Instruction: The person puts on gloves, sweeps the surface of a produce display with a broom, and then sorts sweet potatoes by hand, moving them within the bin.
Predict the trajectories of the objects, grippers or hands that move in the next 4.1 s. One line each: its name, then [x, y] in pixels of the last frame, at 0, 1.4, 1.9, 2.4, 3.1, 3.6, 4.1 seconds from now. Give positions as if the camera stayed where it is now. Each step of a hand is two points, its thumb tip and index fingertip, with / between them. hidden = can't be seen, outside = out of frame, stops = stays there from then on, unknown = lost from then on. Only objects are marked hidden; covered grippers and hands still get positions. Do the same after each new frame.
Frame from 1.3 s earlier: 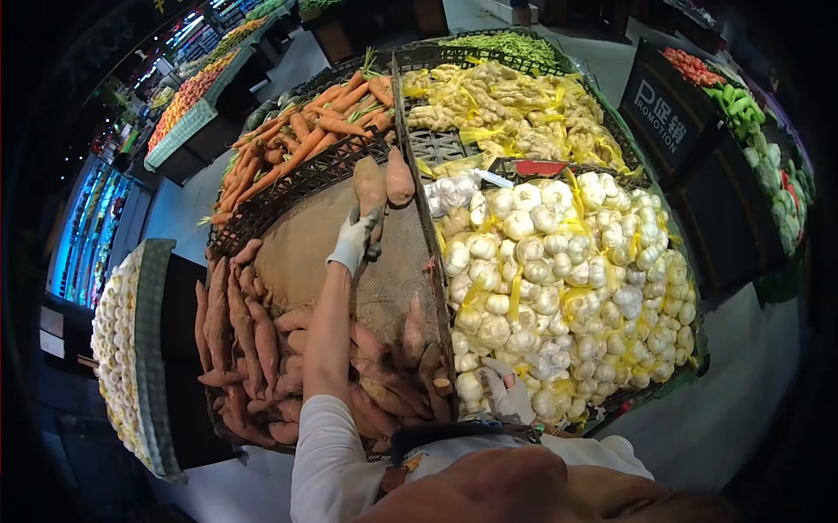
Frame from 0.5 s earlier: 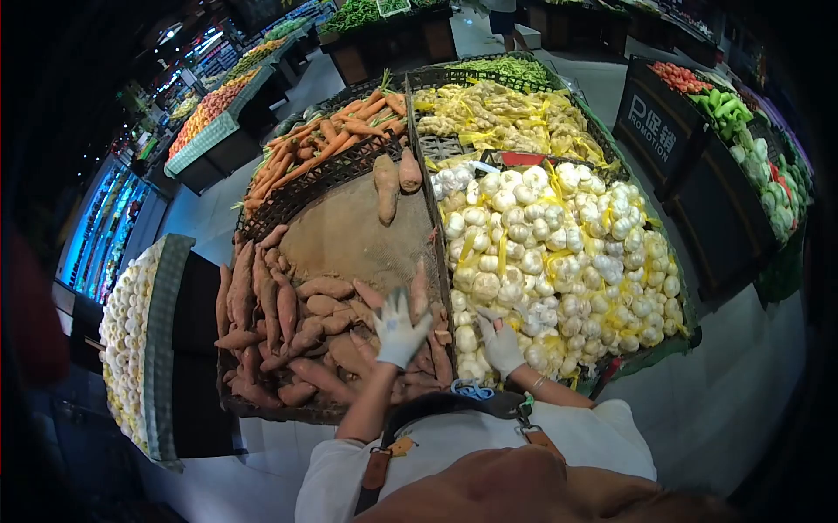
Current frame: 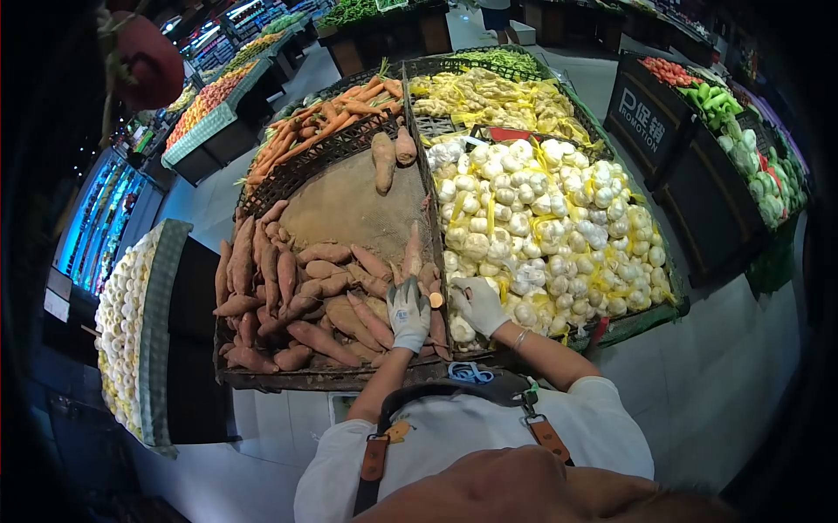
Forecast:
pink sweet potato with a cut tip: hidden [358, 309] [350, 310] [333, 272] [407, 240] stops
small pink sweet potato: hidden hidden hidden hidden [370, 294] [378, 299] [375, 272]
left hand: [425, 298]/[413, 278] [397, 337]/[360, 307] [336, 330]/[359, 315] [339, 291]/[343, 290] [375, 298]/[365, 287] [359, 295]/[385, 287] [361, 270]/[385, 267]
right hand: [456, 293]/[457, 281] [446, 298]/[448, 296] [448, 298]/[449, 294] stops

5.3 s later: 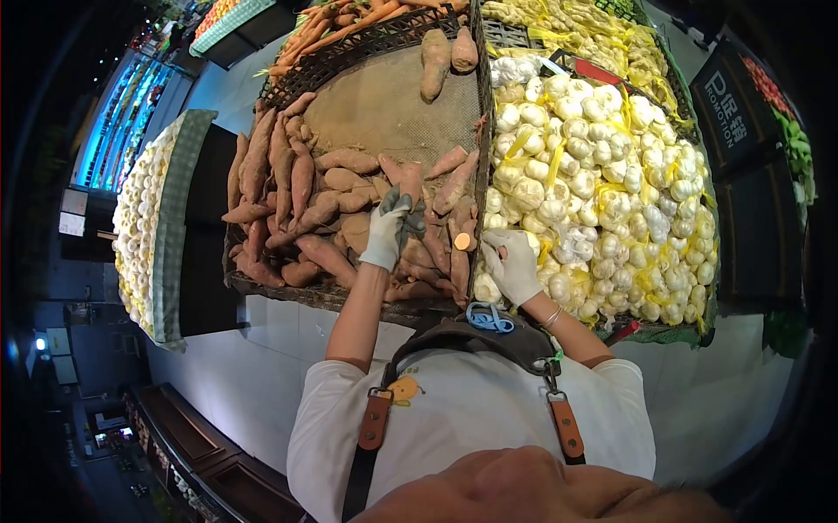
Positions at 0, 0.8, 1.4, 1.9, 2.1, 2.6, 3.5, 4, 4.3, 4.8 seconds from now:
small pink sweet potato: [411, 184] [436, 119] [447, 23] [447, 23] [447, 23] [451, 23] [451, 29] stops
left hand: [406, 204]/[404, 187] [422, 132]/[430, 133] [437, 85]/[439, 74] [384, 96]/[375, 84] [410, 59]/[397, 45] [442, 31]/[430, 16] [462, 32]/[449, 24] [376, 103]/[368, 94] [362, 230]/[338, 209] [370, 255]/[348, 235]

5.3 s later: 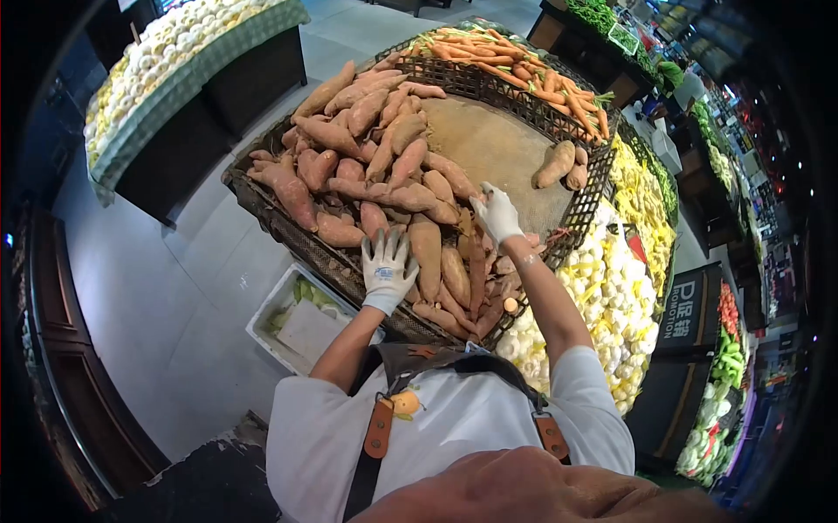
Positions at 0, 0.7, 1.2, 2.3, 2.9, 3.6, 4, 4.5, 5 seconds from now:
brownish tapered sweet potato: [452, 177] [488, 189] [488, 223] [591, 166] stops
long knobbly sweet potato: [385, 194] [385, 194] [385, 194] [385, 194] [394, 212] [575, 205] [608, 159] [607, 163] [606, 167]
left hand: [413, 261]/[406, 234] [411, 261]/[407, 243] [416, 270]/[412, 248] stops
right hand: [476, 199]/[486, 184] [512, 194]/[499, 202] [492, 250]/[505, 244] [495, 172]/[511, 155] [429, 239]/[435, 212] [568, 233]/[568, 235] [601, 172]/[612, 174] [599, 174]/[613, 169] [436, 211]/[451, 196]

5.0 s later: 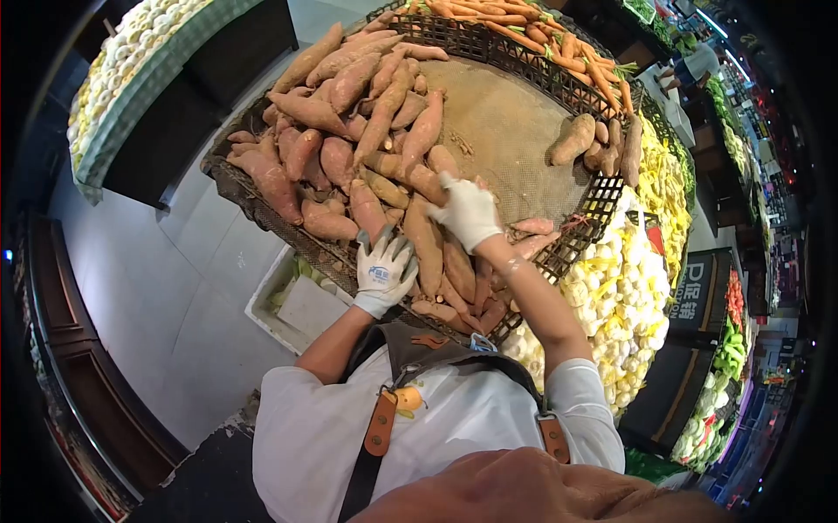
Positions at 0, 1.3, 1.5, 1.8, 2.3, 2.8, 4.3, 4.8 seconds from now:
long reddish-brown sweet potato: [414, 177] [462, 229] [507, 156] [526, 84] stops
right hand: [437, 200]/[454, 181] [480, 252]/[468, 256] [521, 195]/[520, 192] [546, 111]/[557, 90] [565, 96]/[565, 95] [560, 94]/[560, 92] [414, 137]/[439, 120] [425, 165]/[446, 168]

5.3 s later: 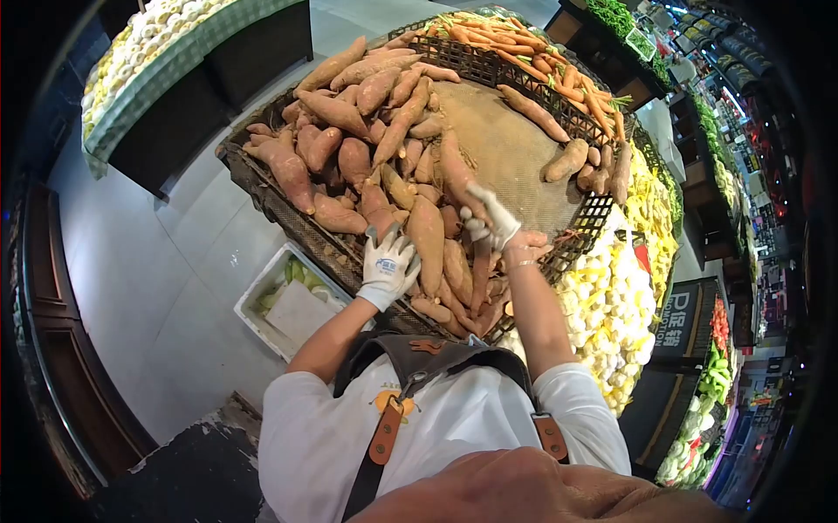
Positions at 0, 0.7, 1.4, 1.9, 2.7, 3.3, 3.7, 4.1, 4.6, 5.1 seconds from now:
curved pink sweet potato: [460, 174] [469, 177] [483, 165] [494, 164] [518, 116] [527, 121] stops
long slender orange-brown sweet potato: [401, 124] [401, 124] [401, 124] [401, 124] [401, 124] [401, 124] [409, 113] [445, 206] [448, 254] [446, 254]
slender reddish sweet potato: [481, 275] [481, 275] [481, 275] [481, 275] [481, 275] [481, 275] [481, 275] [481, 275] [479, 254] [483, 255]
left hand: [415, 260]/[411, 248] [415, 261]/[412, 247] [415, 260]/[410, 247] [416, 260]/[412, 248] [413, 263]/[411, 245] [423, 232]/[418, 205] [408, 151]/[385, 116] [437, 237]/[438, 222] [444, 300]/[434, 269] [439, 297]/[436, 270]
right hand: [465, 187]/[466, 198] [488, 223]/[505, 192] [481, 199]/[494, 190] [508, 195]/[528, 175] [542, 138]/[550, 121] [577, 194]/[598, 174] [595, 318]/[614, 311] [501, 292]/[509, 290] [480, 274]/[496, 274] [475, 271]/[493, 276]

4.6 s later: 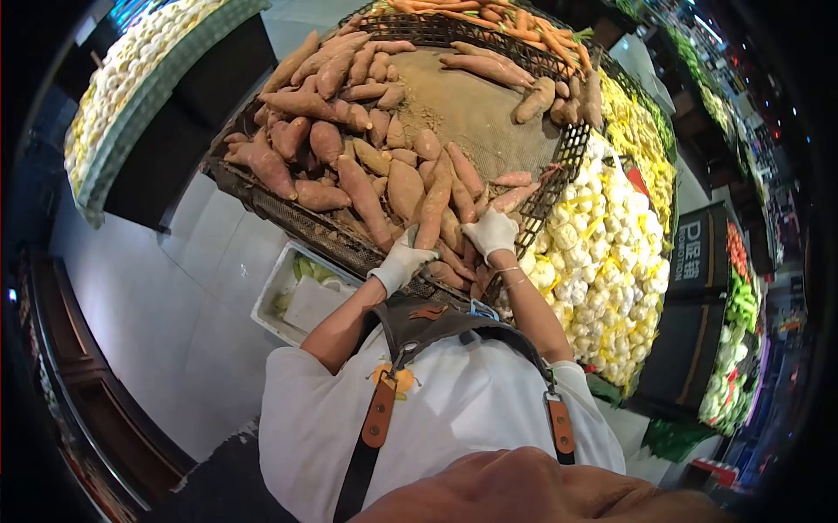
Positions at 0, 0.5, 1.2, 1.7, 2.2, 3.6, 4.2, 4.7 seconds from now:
long slender orange-brown sweet potato: [433, 209] [431, 209] [428, 215] [427, 227] [438, 214] [432, 220] [413, 227] [433, 229]
slender reddish sweet potato: [463, 203] [468, 203] [475, 231] [455, 187] [488, 167] [494, 158] [445, 167] [449, 182]
left hand: [436, 253]/[422, 226] [429, 250]/[423, 227] [422, 248]/[422, 229] [425, 248]/[422, 226] [440, 252]/[421, 225] [424, 239]/[424, 230] [397, 226]/[416, 245] [435, 242]/[434, 242]
right hand: [469, 222]/[486, 219] [462, 219]/[483, 223] [473, 259]/[465, 273] [463, 210]/[483, 200] [481, 195]/[497, 192] [492, 187]/[493, 180] [470, 199]/[475, 192] [469, 204]/[480, 199]

